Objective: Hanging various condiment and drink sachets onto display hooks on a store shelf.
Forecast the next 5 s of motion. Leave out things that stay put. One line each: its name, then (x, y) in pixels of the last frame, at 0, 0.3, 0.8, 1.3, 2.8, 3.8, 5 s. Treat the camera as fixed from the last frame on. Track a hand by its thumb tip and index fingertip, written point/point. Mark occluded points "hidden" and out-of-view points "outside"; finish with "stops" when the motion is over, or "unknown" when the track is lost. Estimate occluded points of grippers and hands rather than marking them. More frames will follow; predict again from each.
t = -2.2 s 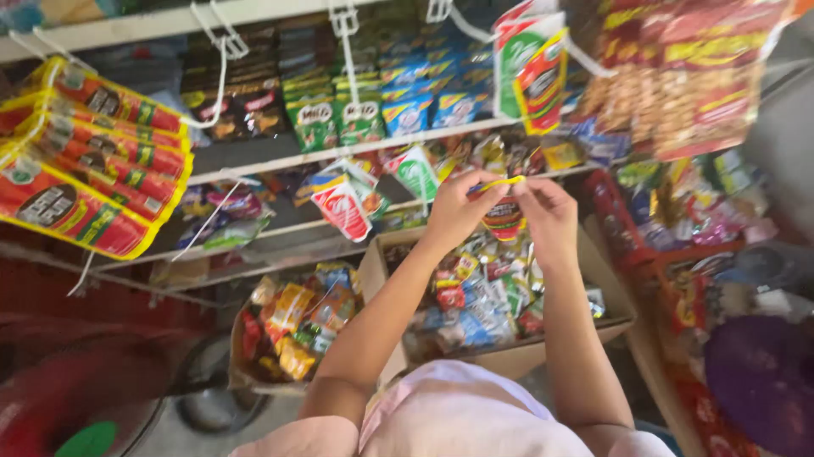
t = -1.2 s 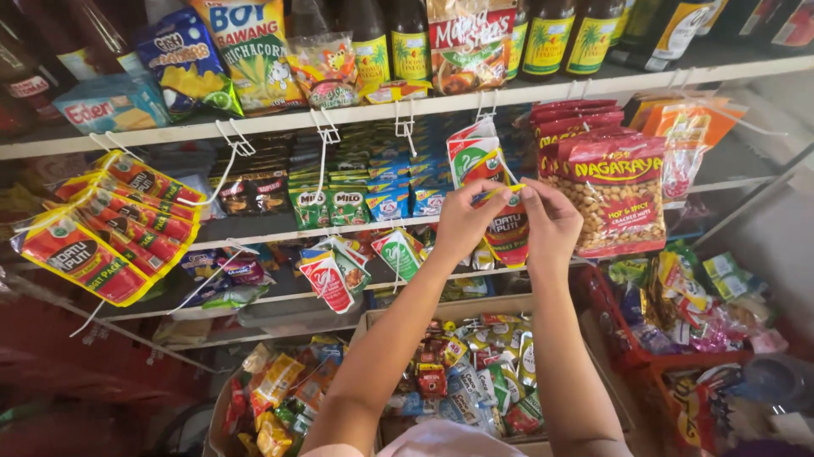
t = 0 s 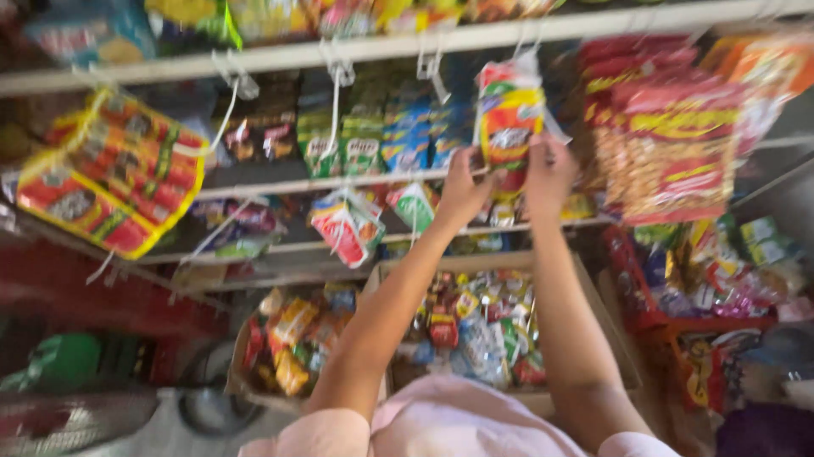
red and yellow Datu Puti sachet: (511, 140) (495, 158) (495, 158) (495, 158) (495, 158) (495, 158) hidden
green and white Silver Swan vinegar sachet: (415, 208) (415, 208) (391, 225) (370, 282) (517, 193) (508, 174) (493, 171)
left hand: (501, 172)/(476, 148) (415, 204)/(413, 194) (395, 233)/(383, 209) (374, 275)/(374, 271) (519, 155)/(515, 149) (507, 135)/(505, 131) (392, 259)/(377, 251)
right hand: (538, 138)/(539, 134) (520, 231)/(527, 226) (413, 230)/(417, 215) (401, 276)/(401, 280) (543, 149)/(546, 141) (521, 163)/(533, 151) (396, 241)/(402, 220)

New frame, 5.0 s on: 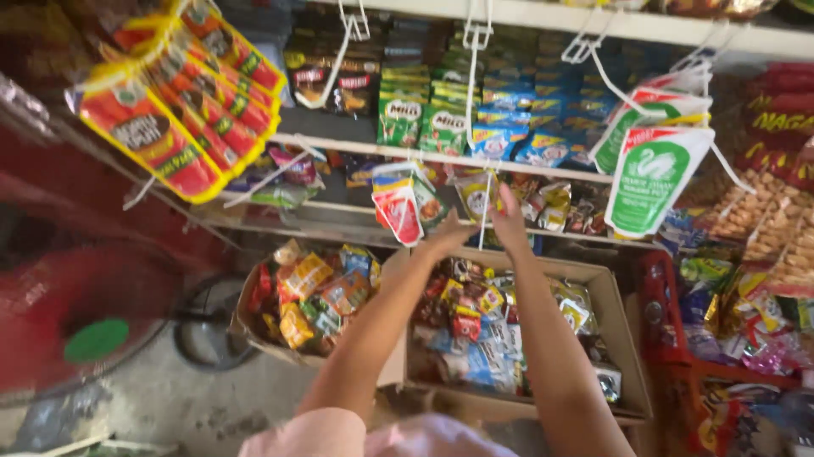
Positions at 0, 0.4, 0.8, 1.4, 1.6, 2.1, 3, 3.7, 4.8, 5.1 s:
white and yellow fish sauce sachet: (477, 198) (478, 202) (482, 251) (511, 309) (546, 304) (613, 307) (593, 336) stops
yellow, blue and red Mang Tomas sachet: hidden hidden (492, 181) (492, 181) (492, 181) (492, 181) (492, 181) (515, 202) (481, 224) (469, 271)
left hand: (480, 224)/(458, 209) (480, 208)/(470, 194) (479, 254)/(477, 241) (519, 324)/(511, 295) (565, 330)/(555, 302) (671, 340)/(655, 314) (608, 381)/(602, 364) (528, 235)/(521, 216) (475, 235)/(470, 218) (461, 283)/(459, 264)
right hand: (488, 204)/(500, 183) (496, 207)/(499, 197) (494, 257)/(493, 254) (551, 302)/(543, 300) (602, 303)/(592, 301) (689, 317)/(681, 310) (622, 382)/(618, 377) (542, 233)/(548, 212) (502, 244)/(497, 245) (488, 293)/(485, 293)

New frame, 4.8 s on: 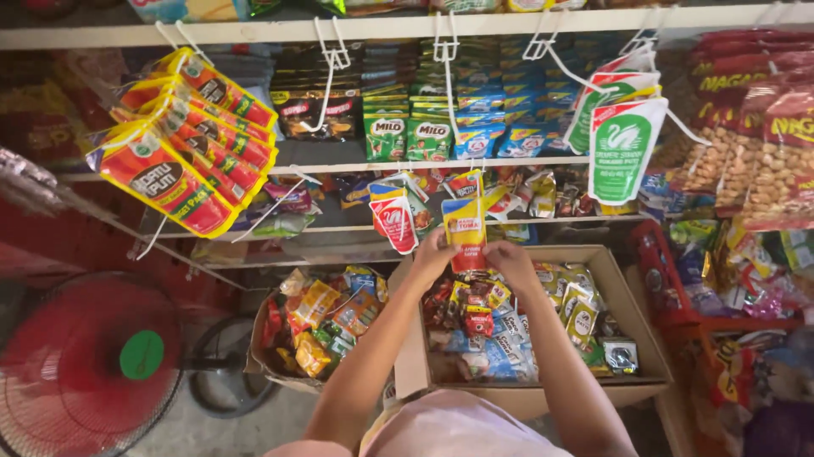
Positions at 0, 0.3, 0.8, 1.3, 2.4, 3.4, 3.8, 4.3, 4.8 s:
yellow, blue and red Mang Tomas sachet: (464, 232) (459, 279) (511, 291) (684, 210) (639, 145) (667, 140) stops
red and yellow Datu Puti sachet: hidden hidden hidden hidden hidden (489, 190) (497, 192) (495, 207) (499, 211)
left hand: (459, 243)/(452, 228) (452, 292)/(448, 274) (514, 296)/(511, 274) (704, 220)/(699, 189) (645, 170)/(631, 162) (476, 194)/(469, 166) (486, 182)/(487, 180) (492, 172)/(494, 168) (496, 172)/(494, 172)
right hand: (486, 249)/(482, 250) (479, 297)/(477, 297) (539, 285)/(532, 286) (774, 186)/(779, 172) (677, 172)/(707, 136) (496, 186)/(499, 172) (504, 178)/(500, 176) (508, 180)/(502, 185) (508, 196)/(507, 203)

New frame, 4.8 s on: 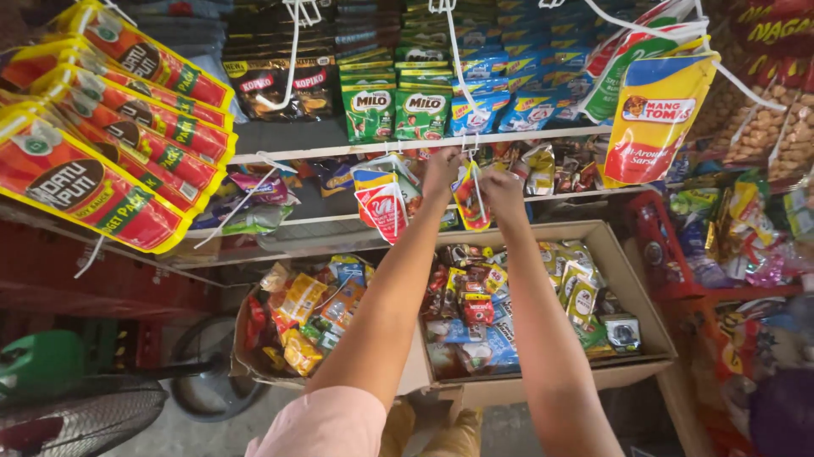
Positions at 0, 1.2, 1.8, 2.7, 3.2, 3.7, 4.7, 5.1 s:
red and yellow Datu Puti sachet: (472, 196) (647, 215) (669, 164) (630, 164) (629, 129) stops
red and white Silver Swan soy sauce sachet: (383, 211) (383, 211) (383, 211) (383, 211) (383, 211) (371, 244) (356, 239) (361, 285)
left hand: (465, 154)/(463, 154) (733, 191)/(704, 182) (793, 121)/(761, 114) (727, 111)/(698, 104) (549, 267)/(544, 258) (354, 259)/(347, 249) (336, 239)/(334, 234) (336, 290)/(342, 290)
right hand: (480, 180)/(478, 188) (756, 189)/(746, 185) (810, 127)/outside (721, 114)/(736, 111) (613, 250)/(622, 252) (395, 288)/(393, 272) (364, 223)/(362, 218) (366, 270)/(365, 267)

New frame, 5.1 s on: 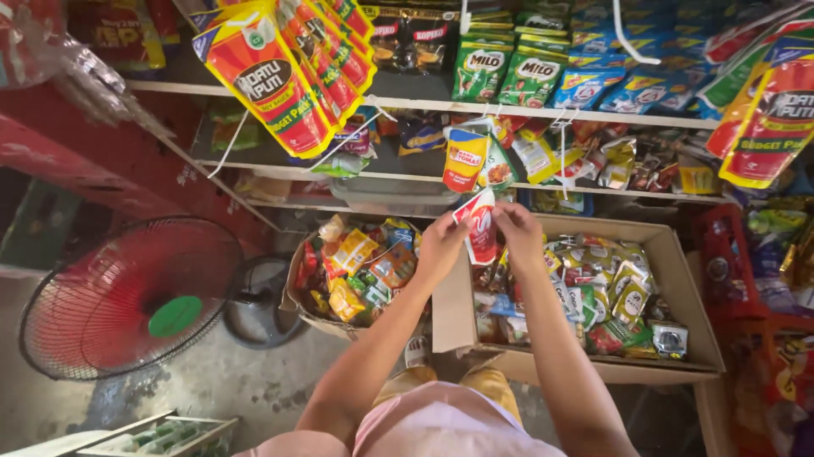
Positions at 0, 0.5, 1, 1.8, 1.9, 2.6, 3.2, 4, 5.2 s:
red and white Silver Swan soy sauce sachet: (478, 226) (536, 237) (776, 152) outside outside (767, 21) (704, 60) stops
yellow, blue and red Mang Tomas sachet: (464, 160) (464, 160) (464, 160) (464, 160) (464, 160) (464, 160) (476, 163) (471, 214) (679, 174)
left hand: (471, 220)/(471, 223) (527, 216)/(524, 214) (754, 116)/(743, 118) outside outside outside (483, 141)/(488, 123) (467, 207)/(455, 208) (733, 148)/(729, 141)
right hand: (495, 210)/(493, 208) (568, 217)/(562, 215) outside outside outside outside (554, 171)/(551, 153) (499, 204)/(490, 203) (779, 140)/(766, 134)

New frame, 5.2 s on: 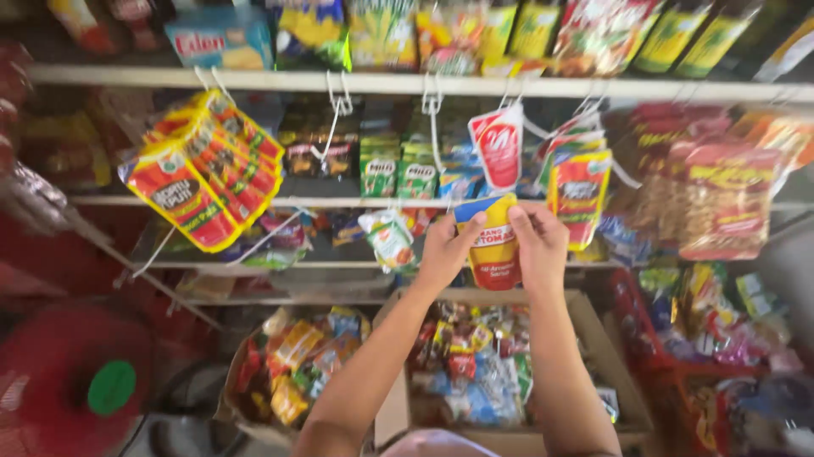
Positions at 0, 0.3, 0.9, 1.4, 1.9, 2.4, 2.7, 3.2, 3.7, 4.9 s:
yellow, blue and red Mang Tomas sachet: (491, 241) (536, 199) (539, 181) (503, 139) (488, 137) (488, 137) (488, 137) hidden hidden hidden
green Del Monte sauce sachet: (390, 241) (390, 241) (390, 241) (390, 241) (390, 241) (392, 248) (385, 253) (388, 296) (503, 381) (547, 401)
left hand: (481, 217)/(487, 214) (521, 163)/(519, 168) (524, 142)/(521, 151) (496, 124)/(482, 119) (424, 187)/(423, 181) (384, 256)/(374, 248) (378, 257)/(374, 250) (379, 304)/(376, 293) (492, 393)/(481, 368) (487, 374)/(490, 355)
right hand: (514, 210)/(510, 208) (561, 154)/(555, 158) (561, 131)/(553, 140) (521, 122)/(521, 122) (494, 162)/(513, 155) (403, 254)/(413, 233) (401, 266)/(405, 261) (409, 313)/(414, 310) (518, 404)/(522, 404) (493, 368)/(491, 360)

